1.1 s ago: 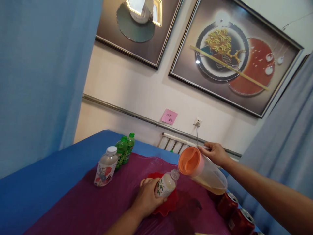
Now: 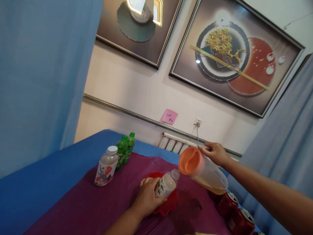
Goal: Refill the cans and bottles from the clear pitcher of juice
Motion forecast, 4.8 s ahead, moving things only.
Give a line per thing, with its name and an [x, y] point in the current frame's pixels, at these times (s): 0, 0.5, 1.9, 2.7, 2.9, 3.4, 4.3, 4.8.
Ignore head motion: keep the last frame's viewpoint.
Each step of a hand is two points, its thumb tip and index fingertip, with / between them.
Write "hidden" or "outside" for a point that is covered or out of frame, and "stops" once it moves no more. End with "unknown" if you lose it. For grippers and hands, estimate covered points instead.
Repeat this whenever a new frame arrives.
clear pitcher with orange lid: [203, 170] [203, 171] hidden [216, 186] stops
clear bottle with white leaf-print label: [167, 185] [167, 185] [163, 177] [164, 179] [164, 180] [163, 178] [165, 181] [167, 185]
white bottle cap: hidden hidden outside hidden hidden hidden [187, 168] [184, 175]
left hand: [164, 202]/[162, 183] [164, 201]/[163, 182] [164, 185]/[161, 174] [166, 187]/[162, 174] [165, 189]/[161, 174] [167, 186]/[161, 173] [167, 194]/[165, 175] [167, 200]/[167, 177]

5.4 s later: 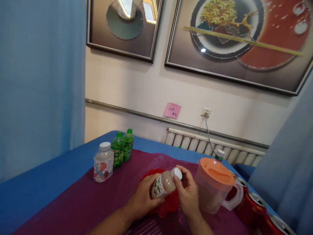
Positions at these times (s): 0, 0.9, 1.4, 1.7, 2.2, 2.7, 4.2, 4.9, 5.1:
right hand: [175, 176]/[177, 168] [182, 175]/[178, 168] [176, 179]/[178, 171] [184, 178]/[183, 164] [176, 179]/[182, 167] [176, 178]/[182, 168] [179, 180]/[184, 166] [180, 180]/[181, 171] [179, 179]/[182, 169]

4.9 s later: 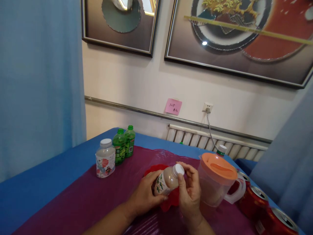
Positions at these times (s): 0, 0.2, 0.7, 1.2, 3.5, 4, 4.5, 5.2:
clear bottle with white leaf-print label: [166, 181] [166, 181] [160, 175] [215, 226] hidden hidden hidden hidden
white bottle cap: [179, 170] [179, 170] [165, 150] [232, 193] [231, 160] stops
clear bottle with pink cartoon label: [105, 161] [105, 161] [105, 161] [105, 161] [105, 161] [103, 157] [143, 159] [160, 172]
white bottle cap: [106, 142] [106, 142] [106, 142] [106, 142] [106, 142] [105, 143] [154, 153] [178, 180]
left hand: [166, 200]/[167, 174] [167, 200]/[168, 174] [161, 186]/[163, 167] [166, 184]/[169, 173] [127, 154]/[114, 144] [114, 156]/[93, 151] [145, 163]/[141, 150] [154, 179]/[164, 165]
right hand: [181, 175]/[183, 166] [181, 174]/[183, 164] [165, 175]/[168, 161] [216, 218]/[222, 189] [206, 217]/[201, 202] unknown

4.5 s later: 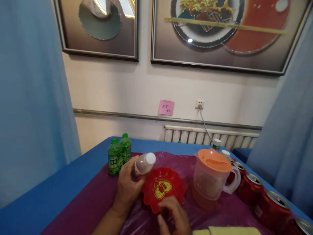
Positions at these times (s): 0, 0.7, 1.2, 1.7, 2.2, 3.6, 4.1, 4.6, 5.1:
clear bottle with pink cartoon label: [140, 166] [159, 176] [159, 175] [160, 176] [159, 175] [157, 174] [159, 177] [159, 177] [161, 180]
white bottle cap: [151, 159] [177, 182] [176, 183] [176, 185] [176, 183] [161, 218] outside stops
left hand: [143, 170]/[137, 158] [154, 184]/[162, 169] [153, 183]/[162, 169] [152, 183]/[162, 169] [153, 183]/[162, 169] [160, 178]/[152, 164] [162, 182]/[156, 164] [162, 182]/[158, 168] [162, 187]/[160, 171]
right hand: [164, 210]/[164, 199] [175, 188]/[175, 176] [175, 189]/[175, 174] [175, 191]/[172, 180] [174, 189]/[175, 177] [162, 230]/[164, 217] outside [235, 178]/[238, 173] unknown

